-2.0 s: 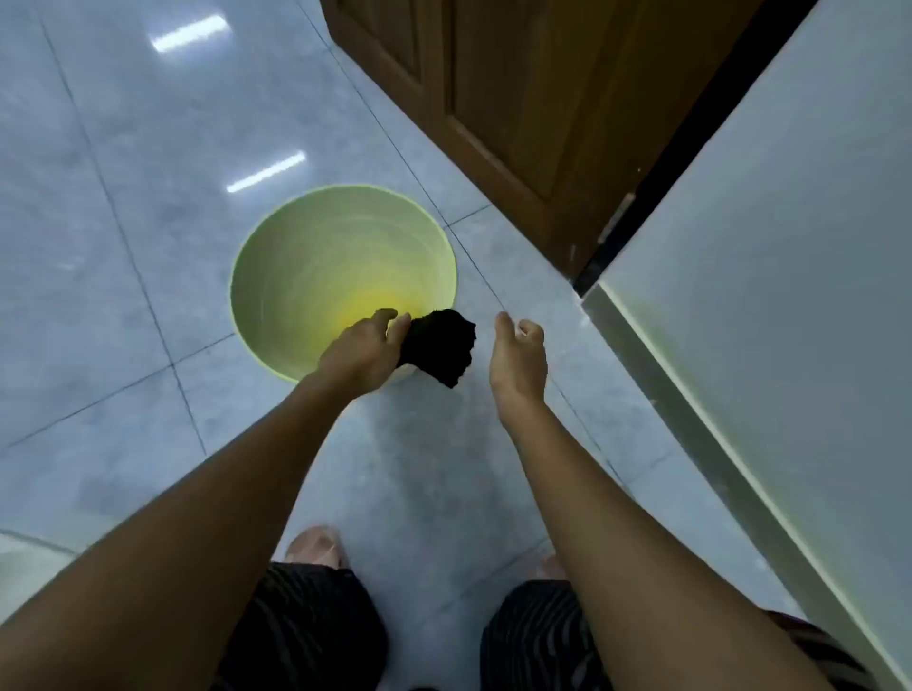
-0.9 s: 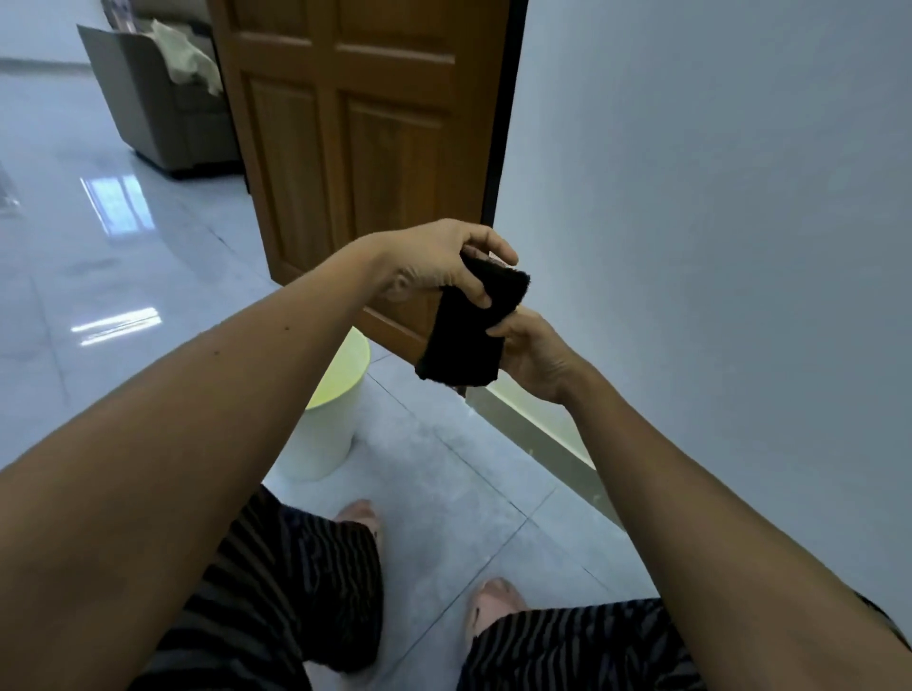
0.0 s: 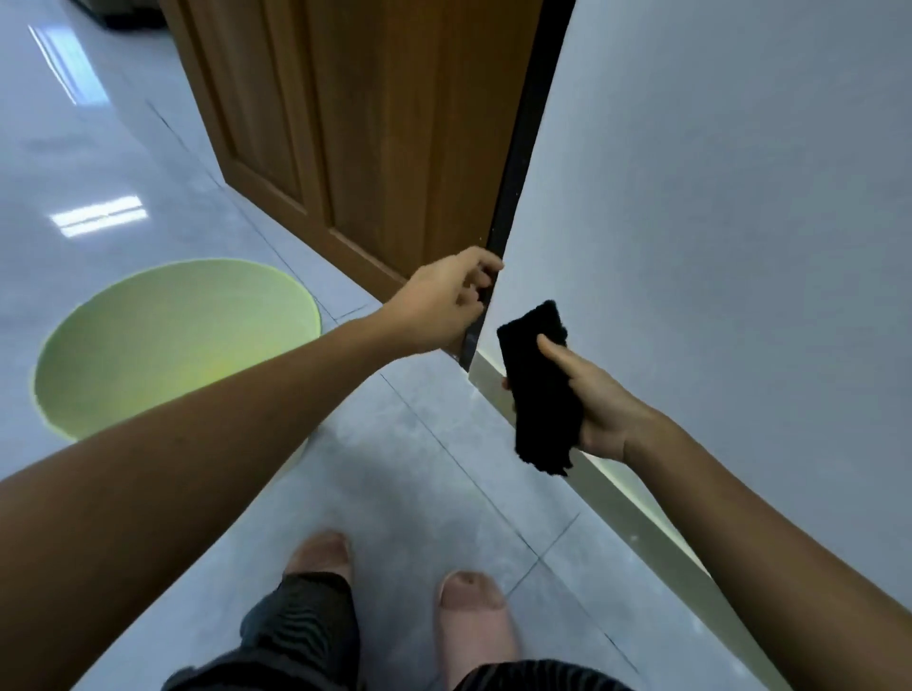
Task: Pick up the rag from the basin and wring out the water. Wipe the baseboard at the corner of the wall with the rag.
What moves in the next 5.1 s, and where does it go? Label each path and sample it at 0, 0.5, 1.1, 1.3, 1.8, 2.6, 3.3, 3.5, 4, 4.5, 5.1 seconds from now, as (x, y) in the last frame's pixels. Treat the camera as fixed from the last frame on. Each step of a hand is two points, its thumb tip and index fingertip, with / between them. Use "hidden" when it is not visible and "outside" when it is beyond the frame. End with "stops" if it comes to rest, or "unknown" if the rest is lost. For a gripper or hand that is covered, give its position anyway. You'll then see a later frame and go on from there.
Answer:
black rag: (542, 388) (475, 379) (519, 377) (510, 360) (537, 405) (485, 369) (520, 407) (559, 450) (557, 448) (543, 428) (531, 417)
left hand: (476, 302)/(502, 269) (439, 441)/(436, 399) (444, 453)/(427, 404) (449, 457)/(427, 405) (454, 462)/(433, 411) (469, 486)/(439, 426) (485, 494)/(466, 444) (487, 504)/(476, 453) (502, 524)/(480, 463) (509, 537)/(481, 462) (502, 543)/(482, 465)
right hand: (528, 347)/(504, 372) (498, 386)/(494, 370) (493, 400)/(477, 384) (489, 382)/(474, 365) (508, 406)/(514, 400) (488, 392)/(491, 387) (529, 422)/(527, 417) (573, 470)/(569, 468) (568, 471)/(564, 466) (550, 442)/(546, 432) (534, 434)/(535, 429)

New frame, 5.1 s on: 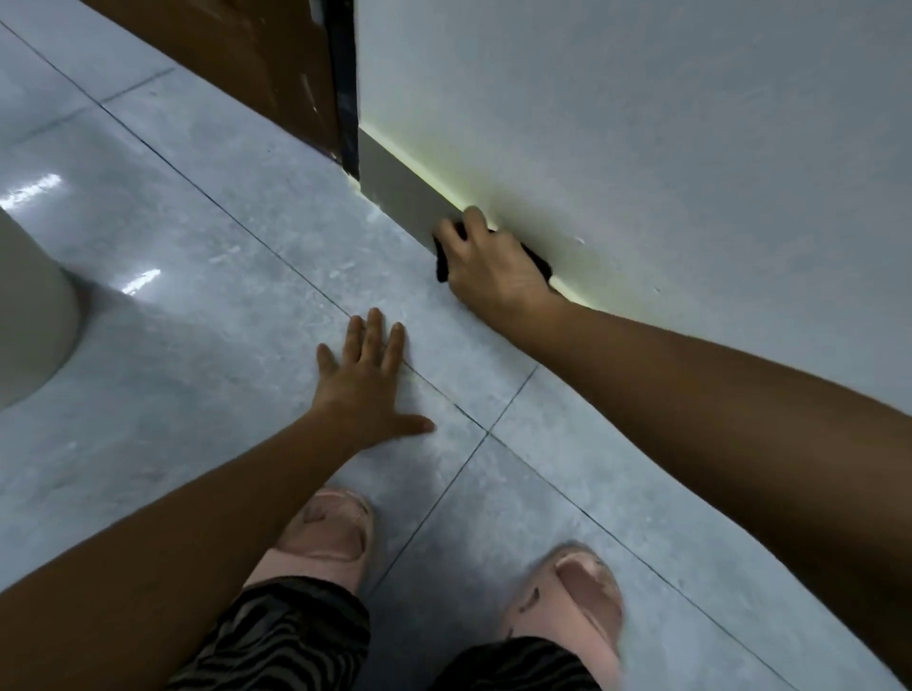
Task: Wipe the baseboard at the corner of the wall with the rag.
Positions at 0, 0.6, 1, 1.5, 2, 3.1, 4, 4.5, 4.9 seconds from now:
black rag: (462, 234) (559, 314) (640, 382) (633, 387) (604, 364) (693, 425) (747, 486) (793, 508) (813, 520)
left hand: (435, 420)/(396, 318) (479, 436)/(466, 350) (527, 472)/(511, 378) (538, 484)/(519, 379) (552, 475)/(535, 386) (615, 519)/(612, 432) (642, 542)/(637, 457) (657, 562)/(667, 492) (674, 583)/(676, 499)
right hand: (468, 260)/(469, 253) (579, 344)/(565, 330) (665, 410)/(641, 399) (644, 407)/(626, 388) (615, 385)/(595, 366) (744, 452)/(694, 421) (766, 500)/(720, 468) (793, 551)/(754, 504) (826, 546)/(779, 502)

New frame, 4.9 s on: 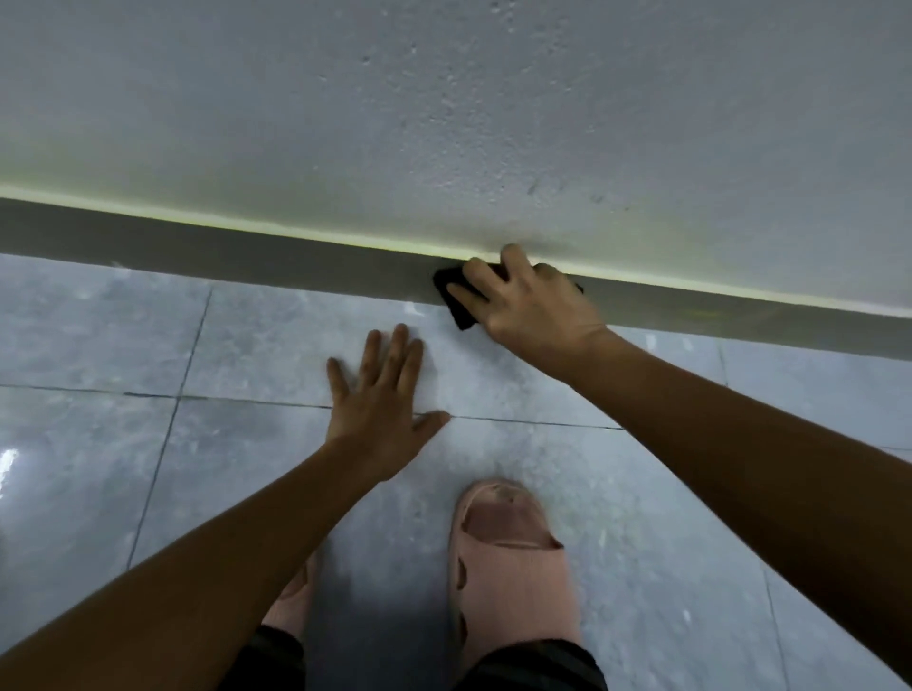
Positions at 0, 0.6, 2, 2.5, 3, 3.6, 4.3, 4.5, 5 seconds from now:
black rag: (496, 272) (551, 284) (601, 295) (630, 299) (748, 368) (721, 325) (711, 326) (731, 331) (733, 333)
left hand: (445, 405)/(414, 333) (465, 411)/(435, 333) (569, 429)/(548, 348) (571, 430)/(550, 348) (568, 430)/(543, 349) (557, 425)/(530, 356) stops
right hand: (505, 288)/(475, 276) (560, 302)/(516, 283) (622, 323)/(597, 317) (644, 314)/(615, 300) (748, 367)/(773, 337) (740, 315)/(752, 313) (730, 329)/(729, 316) (752, 335)/(746, 328) (749, 342)/(752, 323)

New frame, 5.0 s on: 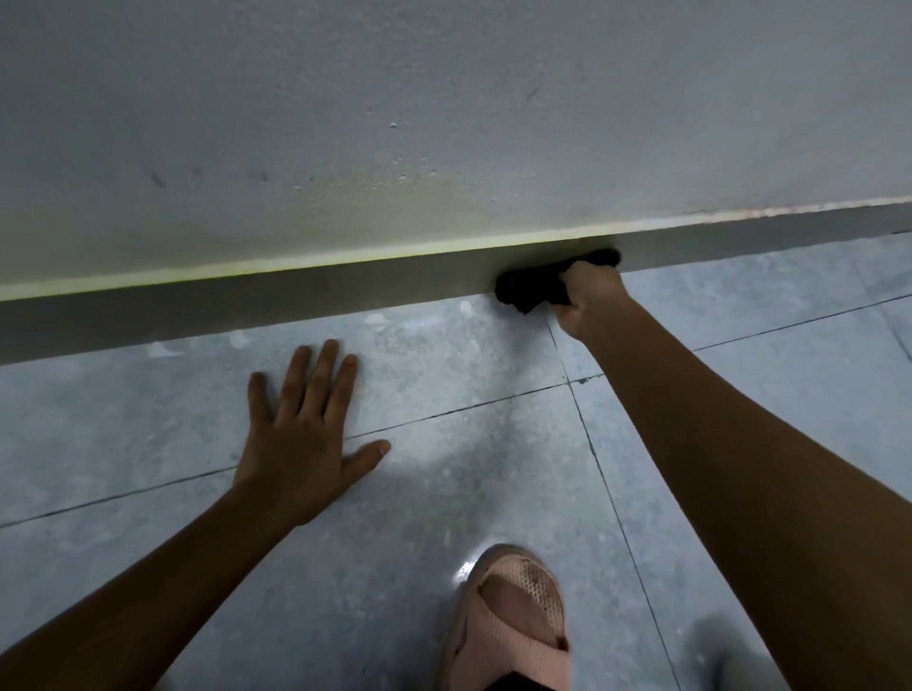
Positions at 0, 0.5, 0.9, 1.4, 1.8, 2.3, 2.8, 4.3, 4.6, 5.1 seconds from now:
black rag: (549, 281) (557, 270) (561, 265) (540, 270) (514, 273) (536, 276) (556, 329) (463, 332) (548, 301) (538, 303)
left hand: (383, 436)/(343, 367) (385, 434)/(344, 363) (384, 435)/(345, 365) (387, 435)/(346, 365) (386, 436)/(346, 364) (386, 436)/(346, 364) (386, 435)/(347, 364) (387, 437)/(348, 352) stops
right hand: (562, 287)/(565, 265) (563, 275)/(567, 252) (566, 270)/(573, 243) (544, 277)/(544, 260) (527, 279)/(521, 266) (542, 281)/(540, 267) (569, 312)/(554, 297) (499, 364)/(467, 320) (557, 325)/(558, 289) (555, 322)/(548, 289)

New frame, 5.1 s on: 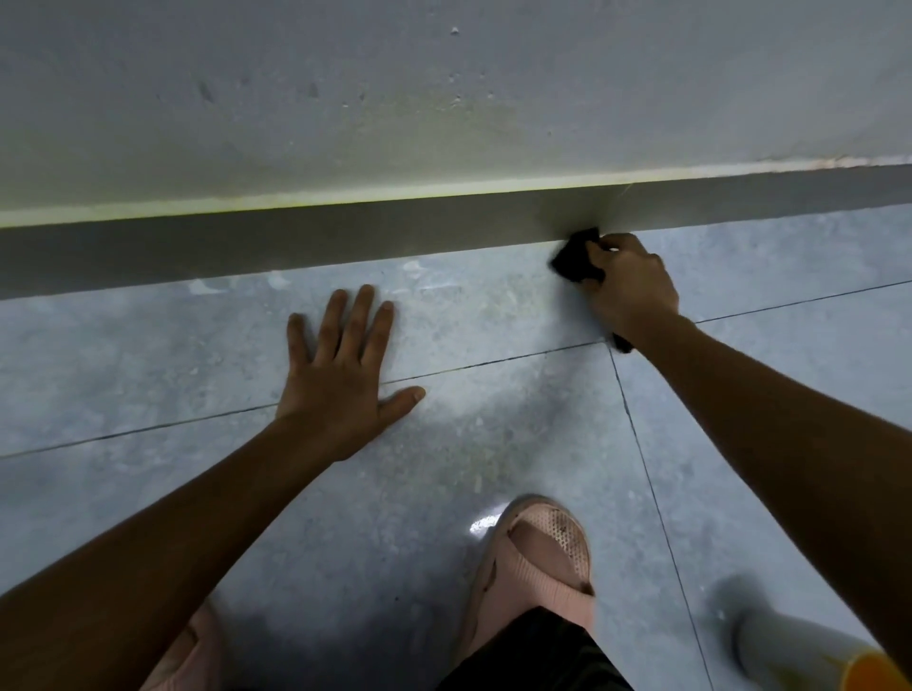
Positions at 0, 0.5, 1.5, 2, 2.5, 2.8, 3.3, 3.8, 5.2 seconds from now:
black rag: (579, 258) (549, 274) (547, 257) (578, 258) (437, 277) (454, 275) (454, 271) (227, 307) (303, 292)
left hand: (423, 381)/(384, 295) (424, 382)/(384, 295) (326, 389)/(282, 314) (287, 415)/(234, 333) (283, 414)/(231, 337) (289, 421)/(250, 339) (119, 400)/(28, 326) (82, 431)/(14, 356) outside
right hand: (596, 277)/(590, 243) (566, 268)/(573, 242) (479, 276)/(559, 238) (528, 258)/(601, 238) (425, 327)/(425, 260) (424, 320)/(433, 264) (446, 309)/(443, 262) (240, 354)/(221, 317) (299, 323)/(311, 292)

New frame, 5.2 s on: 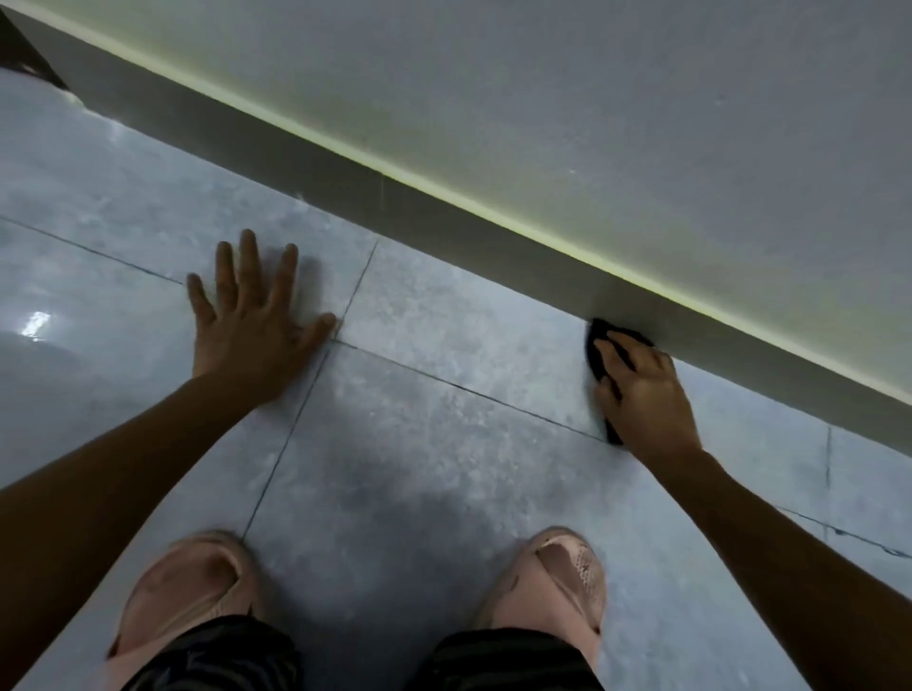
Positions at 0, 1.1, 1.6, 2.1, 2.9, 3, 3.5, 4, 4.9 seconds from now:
black rag: (607, 353) (346, 242) (267, 204) (285, 210) (127, 144) (75, 126) (107, 144) (97, 209) (251, 213)
left hand: (335, 315)/(291, 245) (290, 312)/(249, 243) (206, 293)/(139, 230) (135, 271)/(46, 225) (96, 247)/outside (92, 255)/outside (69, 269)/outside (78, 276)/outside (184, 270)/(105, 215)
right hand: (602, 377)/(601, 353) (353, 282)/(329, 234) (281, 236)/(263, 200) (303, 250)/(265, 200) (143, 181)/(102, 139) (98, 163)/(57, 123) (132, 176)/(79, 131) (128, 253)/(62, 220) (288, 254)/(225, 215)

